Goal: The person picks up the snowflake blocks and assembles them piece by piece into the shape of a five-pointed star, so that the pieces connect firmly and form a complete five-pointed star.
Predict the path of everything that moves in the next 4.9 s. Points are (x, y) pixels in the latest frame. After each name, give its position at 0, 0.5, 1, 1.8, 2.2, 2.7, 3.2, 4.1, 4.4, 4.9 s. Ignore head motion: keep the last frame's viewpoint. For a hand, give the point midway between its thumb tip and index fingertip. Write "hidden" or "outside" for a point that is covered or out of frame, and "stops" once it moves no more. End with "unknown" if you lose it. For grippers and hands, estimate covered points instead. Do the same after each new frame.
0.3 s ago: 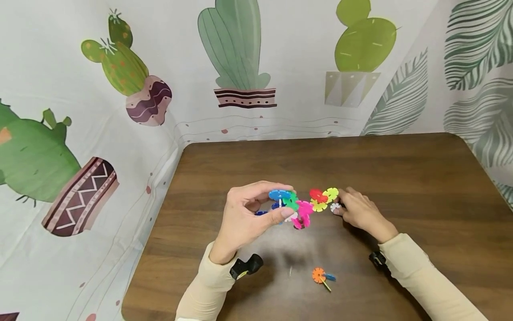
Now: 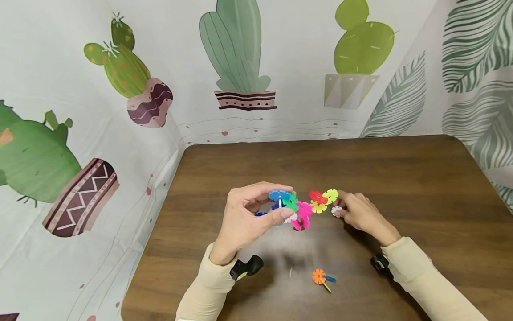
large multicolored snowflake block assembly: (299, 210) (299, 209) (302, 215) (310, 212) (312, 211) (306, 224) (307, 223) stops
pink snowflake block: (304, 206) (304, 205) (308, 212) (311, 205) (313, 204) (295, 226) (297, 224) (301, 224) (302, 223) (301, 228)
white snowflake block: (337, 211) (341, 180) (334, 198) (331, 208) (332, 208) (316, 220) (297, 213) (305, 214) stops
left hand: (292, 203) (292, 202) (298, 207) (298, 200) (296, 195) (310, 224) (292, 217) (301, 217) stops
right hand: (336, 209) (345, 185) (336, 203) (338, 217) (338, 217) (321, 228) (324, 222) (326, 217) stops

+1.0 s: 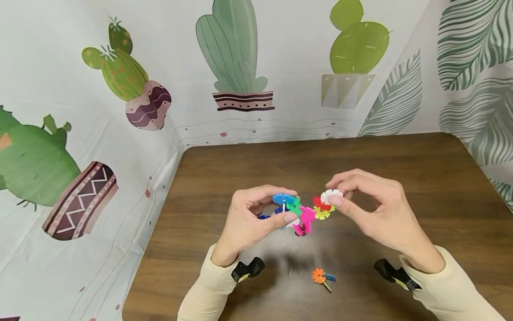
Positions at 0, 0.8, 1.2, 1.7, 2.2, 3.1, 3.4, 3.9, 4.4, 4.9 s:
large multicolored snowflake block assembly: (300, 214) (308, 212) (310, 210) (304, 223) (305, 222) (308, 219) (309, 217) (308, 219) (307, 208) (310, 206)
pink snowflake block: (306, 211) (309, 204) (310, 203) (292, 225) (295, 223) (299, 223) (300, 222) (299, 227) (301, 214) (301, 205)
white snowflake block: (332, 197) (329, 207) (330, 207) (314, 219) (295, 212) (303, 213) (304, 211) (304, 211) (306, 198) (314, 195)
left hand: (296, 207) (296, 199) (293, 194) (308, 223) (290, 216) (299, 216) (300, 215) (300, 214) (289, 198) (299, 208)
right hand: (334, 202) (336, 216) (335, 216) (318, 226) (322, 221) (324, 215) (325, 214) (323, 215) (331, 199) (342, 193)

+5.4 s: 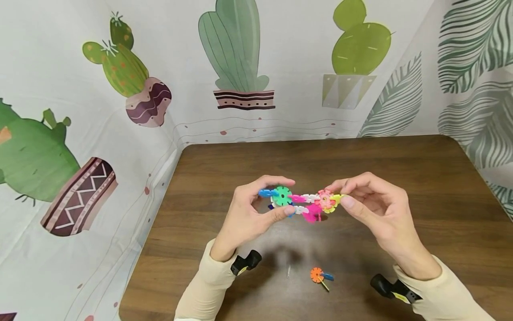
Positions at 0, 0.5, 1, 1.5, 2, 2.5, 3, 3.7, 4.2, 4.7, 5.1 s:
large multicolored snowflake block assembly: (303, 203) (299, 204) (298, 203) (296, 204) (295, 204) (295, 205) (296, 206) (297, 213) (294, 215) stops
orange, blue and yellow snowflake block cluster: (321, 276) (321, 276) (320, 275) (322, 268) (336, 220) (357, 188) (365, 182) (326, 202) (319, 210) (314, 208) (313, 207)
left hand: (295, 199) (289, 200) (287, 199) (285, 199) (285, 198) (286, 199) (287, 199) (291, 204) (287, 207) stops
right hand: (345, 199) (332, 207) (313, 283) (320, 271) (333, 219) (359, 180) (371, 177) (337, 199) (329, 207) (328, 212) (327, 212)

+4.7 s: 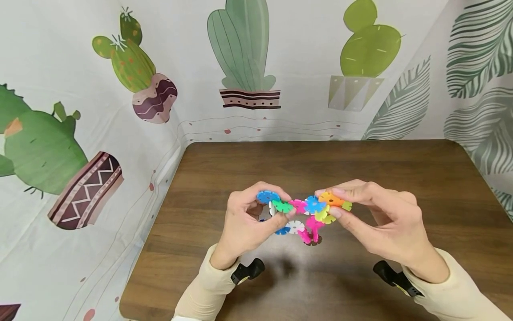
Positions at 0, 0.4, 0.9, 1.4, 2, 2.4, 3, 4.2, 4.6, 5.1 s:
large multicolored snowflake block assembly: (299, 217) (298, 215) (298, 217) (298, 213) (302, 213) (309, 214) (314, 214) (315, 220) stops
pink snowflake block: (297, 206) (297, 204) (298, 208) (296, 203) (293, 203) (297, 205) (295, 214) stops
white snowflake block: hidden hidden hidden hidden hidden (319, 195) (315, 198) (315, 207) stops
orange, blue and yellow snowflake block cluster: (324, 204) (323, 204) (321, 206) (321, 202) (319, 204) (319, 206) (314, 215) (289, 201) (291, 203) (293, 200)
left hand: (291, 209) (290, 208) (293, 212) (291, 208) (291, 207) (294, 203) (310, 217) (284, 202) stops
right hand: (335, 211) (334, 211) (333, 212) (332, 200) (323, 209) (328, 208) (321, 209) (321, 216) stops

